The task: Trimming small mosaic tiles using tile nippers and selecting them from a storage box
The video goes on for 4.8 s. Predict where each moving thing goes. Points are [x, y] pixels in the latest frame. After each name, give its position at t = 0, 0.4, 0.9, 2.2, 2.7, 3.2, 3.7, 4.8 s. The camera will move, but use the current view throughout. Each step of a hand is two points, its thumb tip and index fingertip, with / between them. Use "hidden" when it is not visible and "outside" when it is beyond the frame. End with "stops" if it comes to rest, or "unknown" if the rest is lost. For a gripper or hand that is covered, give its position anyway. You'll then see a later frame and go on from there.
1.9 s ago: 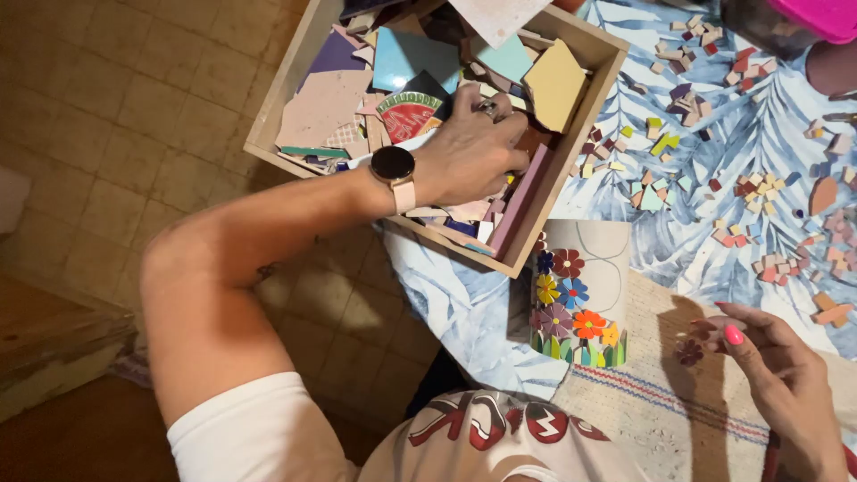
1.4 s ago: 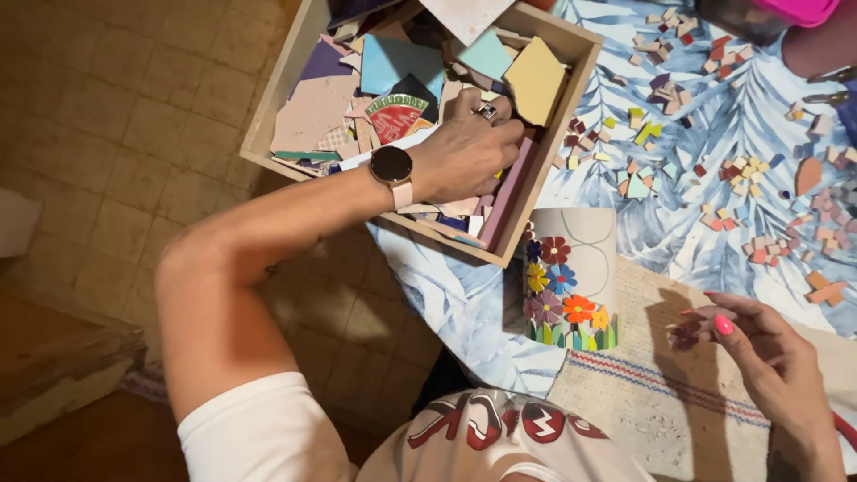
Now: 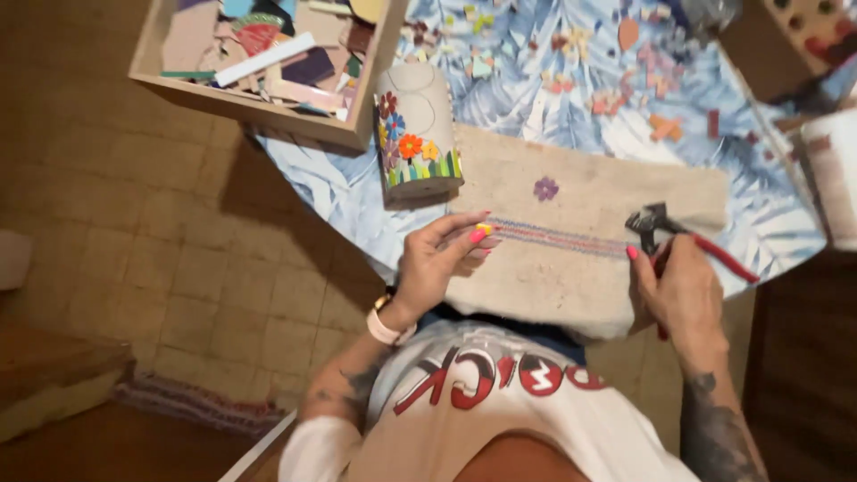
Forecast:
small yellow tile piece: [483, 229] [513, 238] [523, 258] [554, 249] [562, 268] [558, 280] [547, 275] [557, 263]
red-handled tile nippers: [668, 236] [682, 242] [840, 248] [634, 262] [607, 271] [604, 286] [595, 287] [602, 276]
left hand: [479, 233]/[486, 216] [509, 248]/[512, 225] [519, 267]/[521, 253] [541, 253]/[550, 239] [552, 269]/[560, 260] [555, 284]/[561, 276] [544, 277]/[548, 272] [553, 262]/[548, 272]
right hand: [637, 254]/[666, 261] [652, 252]/[679, 270] [838, 279]/[830, 293] [647, 281]/[647, 273] [636, 290]/[623, 268] [626, 310]/[609, 275] [619, 315]/[606, 276] [628, 308]/[618, 275]

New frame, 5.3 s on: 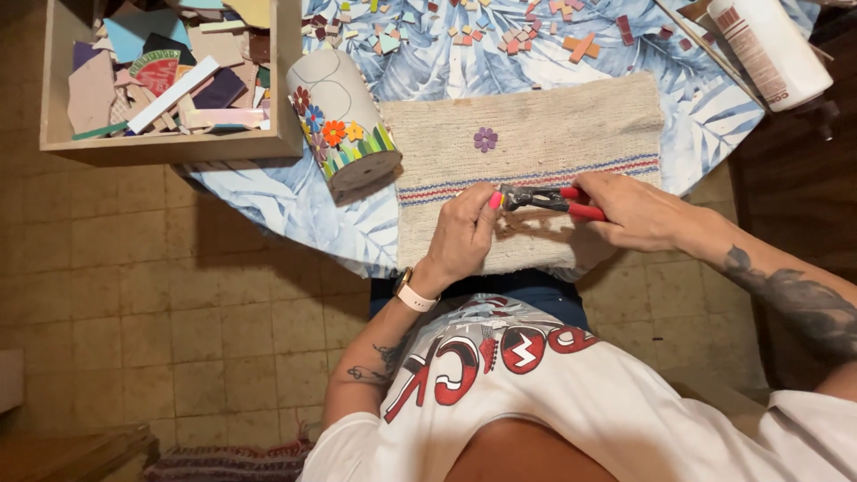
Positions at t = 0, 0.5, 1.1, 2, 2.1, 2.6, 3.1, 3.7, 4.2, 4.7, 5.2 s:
small yellow tile piece: [502, 199] hidden hidden hidden hidden [501, 184] [510, 191] [512, 186] [511, 193] [520, 198] [519, 199]
red-handled tile nippers: [552, 201] [553, 196] [553, 184] [559, 184] [558, 185] [557, 199] [551, 211] [555, 208] [555, 210] [565, 214] [565, 215]
left hand: [496, 196]/[499, 211] [492, 193]/[494, 198] [486, 187]/[501, 177] [499, 190]/[510, 190] [497, 194]/[507, 190] [492, 181]/[496, 203] [504, 187]/[504, 199] [507, 181]/[507, 195] [506, 185]/[506, 203] [513, 192]/[511, 202] [512, 194]/[514, 206]
right hand: [589, 224]/[576, 198] [587, 223]/[568, 192] [587, 206]/[561, 175] [586, 195]/[576, 172] [586, 198]/[579, 177] [585, 229]/[566, 195] [576, 236]/[561, 195] [577, 238]/[563, 199] [578, 240]/[564, 206] [588, 242]/[571, 205] [588, 244]/[570, 209]

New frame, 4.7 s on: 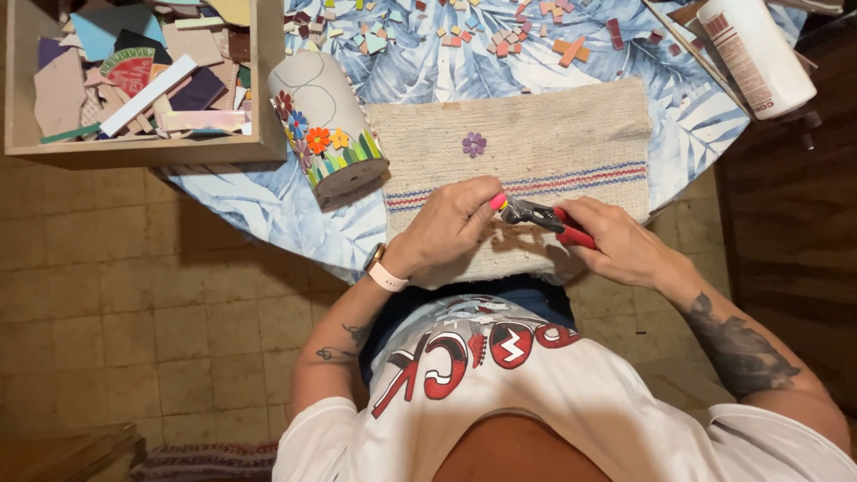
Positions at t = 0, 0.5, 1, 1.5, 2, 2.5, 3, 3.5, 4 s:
left hand: [496, 200]/[494, 210] [495, 201]/[497, 213] [500, 206]/[501, 217] [501, 209]/[502, 222] [500, 213]/[500, 220] [499, 214]/[501, 224] [503, 214]/[501, 225] stops
right hand: [571, 248]/[555, 210] [571, 249]/[554, 214] [572, 252]/[558, 221] [576, 254]/[561, 230] [579, 255]/[556, 215] [575, 256]/[558, 224] [580, 255]/[561, 217] [585, 255]/[565, 227] [585, 257]/[559, 220]

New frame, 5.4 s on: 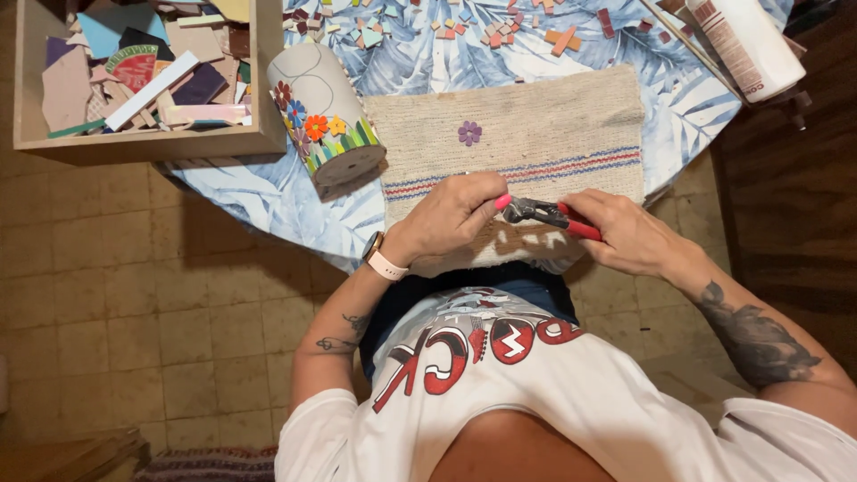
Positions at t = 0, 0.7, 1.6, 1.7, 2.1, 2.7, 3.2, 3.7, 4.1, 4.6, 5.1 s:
right hand: [582, 242]/[557, 204] [580, 239]/[559, 210] [583, 242]/[561, 207] [584, 242]/[561, 209] [582, 243]/[563, 218] [581, 245]/[561, 208] [585, 242]/[576, 231] [581, 244]/[559, 208] [580, 246]/[560, 216] [576, 248]/[561, 208] [584, 245]/[579, 227]

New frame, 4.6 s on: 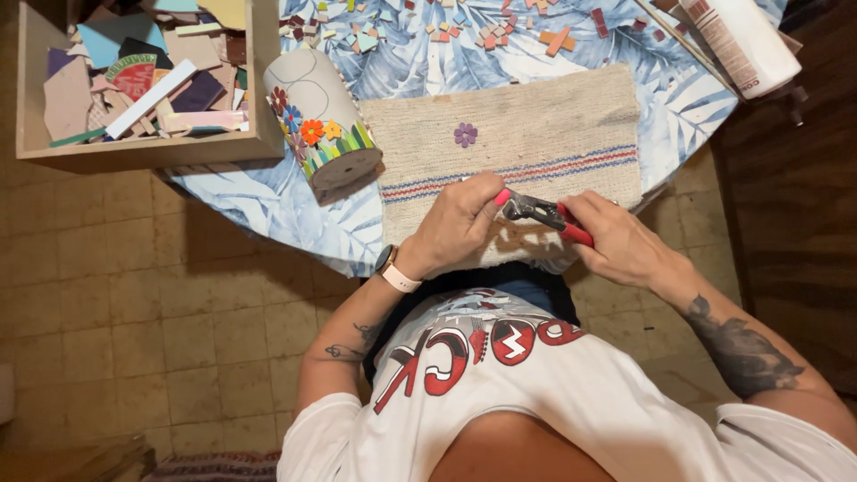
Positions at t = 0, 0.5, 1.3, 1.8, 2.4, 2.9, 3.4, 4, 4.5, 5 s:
small yellow tile piece: [506, 202] [510, 207] [515, 201] [514, 195] [515, 195] [496, 188] [492, 195] [494, 197] [495, 194] [502, 196]
red-handled tile nippers: [550, 217] [555, 221] [568, 179] [576, 173] [575, 185] [551, 203] [547, 204] [550, 205] stops
left hand: [503, 196]/[501, 209] [509, 200]/[510, 213] [514, 189]/[509, 212] [512, 183]/[512, 209] [509, 181]/[513, 204] [486, 179]/[488, 202] [484, 188]/[488, 200] [489, 188]/[492, 198] [489, 186]/[493, 201] [496, 190]/[497, 207]
right hand: [574, 247]/[558, 207] [583, 244]/[577, 226] [512, 205]/[526, 181] [512, 202]/[533, 174] [513, 200]/[533, 176] [576, 220]/[562, 200] [575, 226]/[558, 194] [577, 229]/[557, 197] [581, 229]/[561, 196] [584, 228]/[566, 199]

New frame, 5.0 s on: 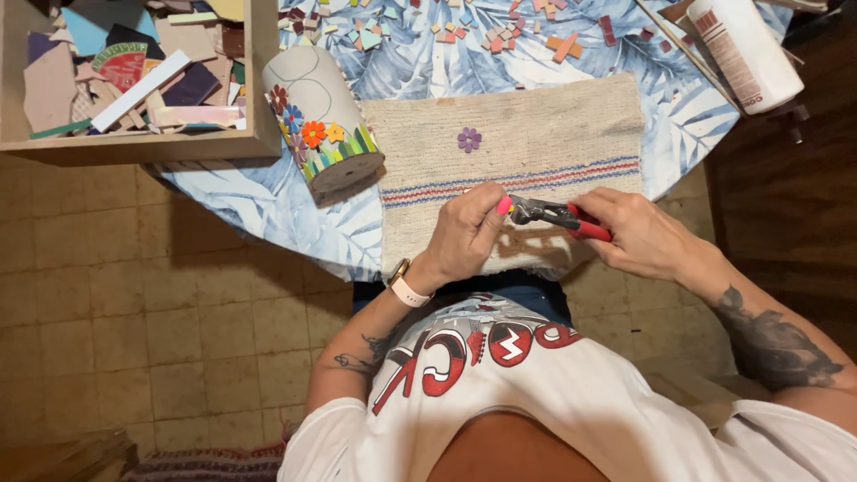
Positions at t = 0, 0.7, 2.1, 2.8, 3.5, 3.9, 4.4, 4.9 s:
left hand: [505, 203]/[503, 219] [508, 201]/[503, 217] [512, 212]/[504, 226] [515, 217]/[509, 226] [511, 207]/[509, 224] stops
right hand: [589, 241]/[570, 211] [584, 243]/[568, 209] [595, 248]/[574, 217] [592, 251]/[572, 222] [589, 248]/[573, 221] [590, 249]/[582, 231] [594, 248]/[574, 220] [594, 247]/[572, 215]

